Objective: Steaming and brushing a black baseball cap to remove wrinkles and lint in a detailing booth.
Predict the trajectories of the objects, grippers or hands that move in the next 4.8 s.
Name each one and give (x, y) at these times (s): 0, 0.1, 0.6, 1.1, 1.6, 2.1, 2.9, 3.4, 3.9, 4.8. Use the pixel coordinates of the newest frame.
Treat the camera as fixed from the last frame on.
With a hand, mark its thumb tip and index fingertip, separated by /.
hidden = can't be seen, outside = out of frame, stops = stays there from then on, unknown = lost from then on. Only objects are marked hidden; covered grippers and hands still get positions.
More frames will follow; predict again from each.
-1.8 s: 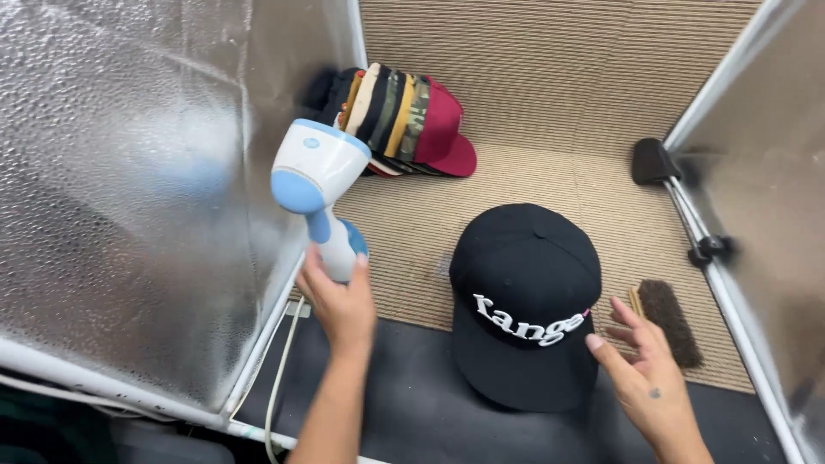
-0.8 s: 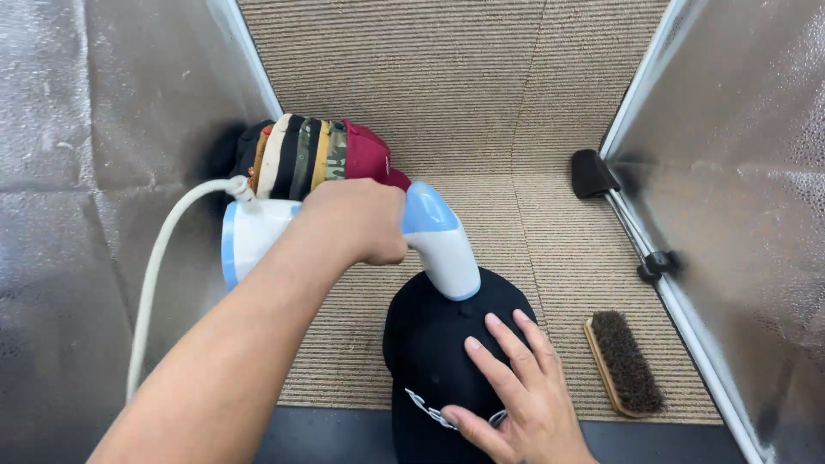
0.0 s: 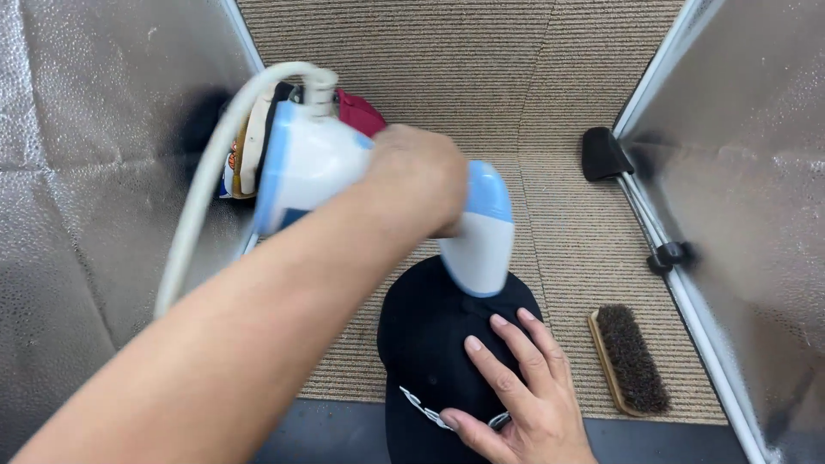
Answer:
white and blue handheld steamer: (387, 191) (341, 199) (368, 196) (402, 193) (329, 215) (432, 194) (441, 191) (269, 239) (304, 260) (301, 395)
left hand: (441, 220)/(435, 194) (398, 214)/(398, 199) (427, 212)/(422, 197) (452, 218)/(448, 196) (378, 224)/(377, 216) (487, 220)/(484, 196) (493, 221)/(493, 189) (332, 247)/(326, 233) (355, 262)/(342, 232) (327, 375)/(321, 362)
right hand: (445, 412)/(473, 344) (448, 412)/(473, 343) (448, 409)/(473, 341) (450, 411)/(473, 342) (450, 410)/(473, 343) (449, 411)/(472, 342) (452, 407)/(473, 342) (448, 406)/(470, 340) (479, 345)/(474, 315) (459, 269)/(451, 258)

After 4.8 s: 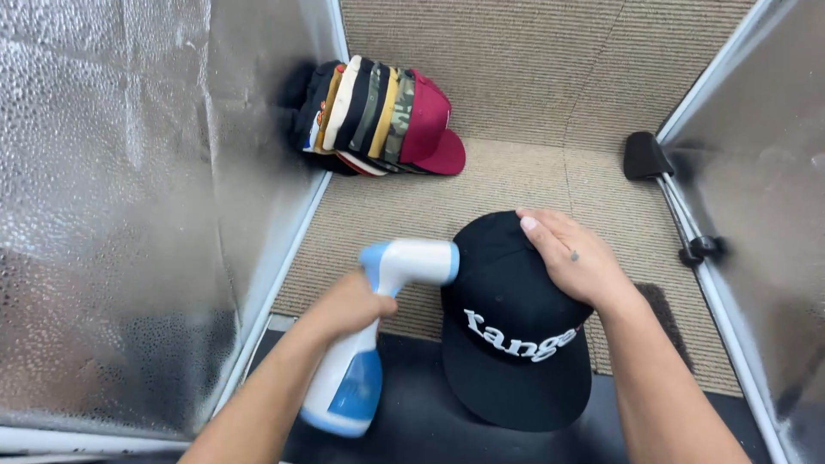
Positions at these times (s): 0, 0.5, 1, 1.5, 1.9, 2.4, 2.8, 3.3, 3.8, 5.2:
white and blue handheld steamer: (367, 320) (376, 323) (422, 288) (394, 368) (420, 302) (384, 345) (391, 264) (349, 256) (391, 199) (439, 174)
left hand: (394, 304)/(385, 297) (418, 331)/(392, 300) (461, 266)/(470, 265) (427, 383)/(395, 353) (465, 268)/(471, 275) (435, 346)/(412, 319) (427, 256)/(415, 244) (391, 253)/(363, 223) (433, 203)/(425, 175) (479, 194)/(470, 166)
right hand: (527, 218)/(514, 216) (527, 224)/(515, 213) (535, 223)/(515, 214) (530, 222)/(516, 212) (534, 222)/(514, 211) (532, 223)/(516, 210) (530, 213)/(515, 218) (535, 214)/(521, 211) (550, 205)/(535, 200) (564, 200)/(576, 172)

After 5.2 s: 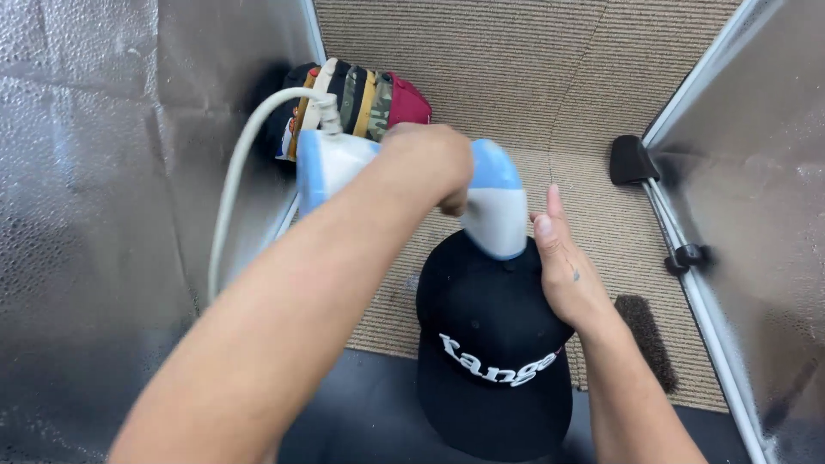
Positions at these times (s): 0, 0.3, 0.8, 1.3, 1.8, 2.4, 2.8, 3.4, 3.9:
black baseball cap with white lettering: (495, 339) (495, 341) (498, 338) (495, 341) (513, 327) (517, 329) (515, 329) stops
white and blue handheld steamer: (412, 184) (363, 217) (349, 381) (352, 331) (356, 422) (386, 404) (369, 413) (386, 425) (424, 457)
left hand: (455, 205)/(446, 175) (406, 231)/(390, 205) (380, 361)/(369, 359) (383, 307)/(377, 306) (386, 403)/(376, 402) (400, 374)/(387, 362) (390, 379)/(387, 369) (401, 394)/(395, 390) (445, 442)/(427, 425)
right hand: (541, 214)/(556, 180) (529, 214)/(536, 187) (534, 216)/(530, 193) (560, 224)/(558, 210) (507, 248)/(490, 227) (495, 238)/(488, 229) stops

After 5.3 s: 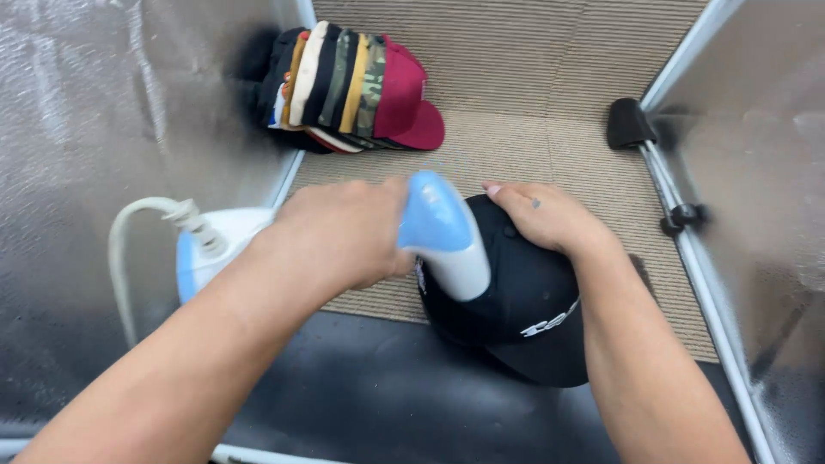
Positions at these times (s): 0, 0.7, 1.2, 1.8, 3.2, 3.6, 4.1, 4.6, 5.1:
white and blue handheld steamer: (338, 245) (345, 318) (295, 337) (399, 276) (390, 300) (377, 303) (369, 325) (331, 329) (411, 320)
left hand: (413, 250)/(389, 206) (410, 319)/(379, 282) (338, 343)/(314, 312) (401, 230)/(411, 251) (439, 295)/(444, 273) (429, 281)/(441, 282) (437, 298)/(437, 285) (371, 335)/(341, 305) (411, 272)/(411, 277)
right hand: (493, 183)/(483, 188) (492, 189)/(484, 189) (494, 180)/(487, 197) (560, 252)/(571, 233) (498, 198)/(486, 187) (497, 196)/(482, 189) (497, 200)/(483, 192) (493, 201)/(489, 190) (530, 203)/(519, 195)

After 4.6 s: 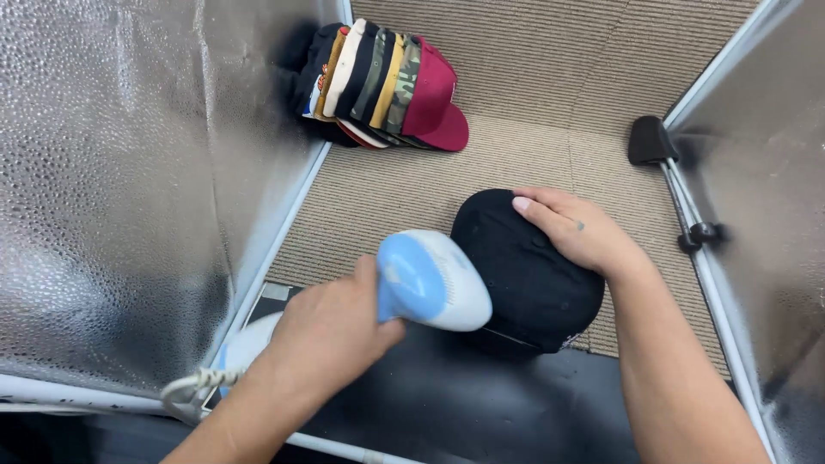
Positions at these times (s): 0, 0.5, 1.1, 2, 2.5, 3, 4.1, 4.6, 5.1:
white and blue handheld steamer: (355, 312) (429, 312) (348, 325) (411, 264) (424, 279) (390, 356) (413, 372) (421, 386) (422, 386)
left hand: (393, 321)/(366, 290) (434, 265)/(430, 271) (386, 339)/(362, 301) (458, 265)/(467, 241) (461, 258)/(476, 256) (415, 351)/(375, 329) (432, 331)/(424, 338) (440, 351)/(428, 356) (441, 362)/(432, 366)
right hand: (519, 201)/(513, 193) (554, 206)/(542, 199) (516, 210)/(500, 204) (520, 202)/(503, 217) (519, 204)/(507, 206) stops

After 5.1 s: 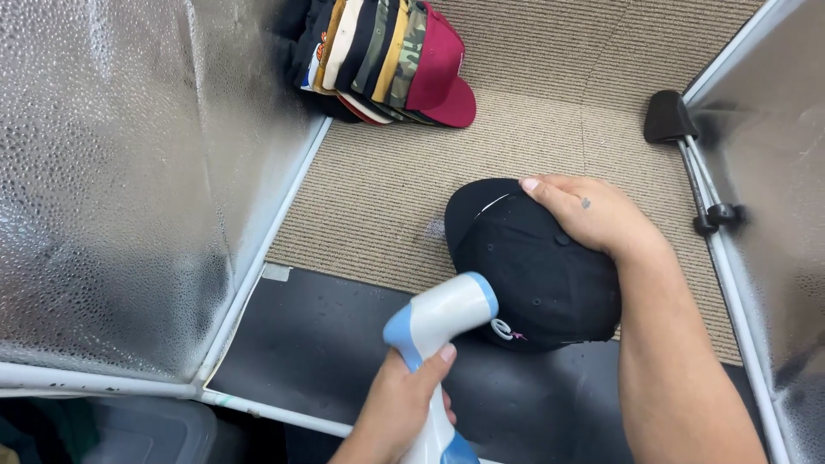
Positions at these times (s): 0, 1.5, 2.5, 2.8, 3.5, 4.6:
white and blue handheld steamer: (428, 374) (400, 278) (367, 343) (437, 342) (518, 371) (436, 394)
left hand: (448, 350)/(439, 353) (459, 299)/(452, 249) (429, 361)/(409, 318) (494, 320)/(490, 302) (589, 357)/(588, 328) (467, 382)/(449, 367)
right hand: (529, 180)/(520, 191) (530, 185)/(523, 189) (530, 181)/(517, 198) (531, 184)/(520, 209) (532, 178)/(518, 211) (529, 179)/(516, 202)

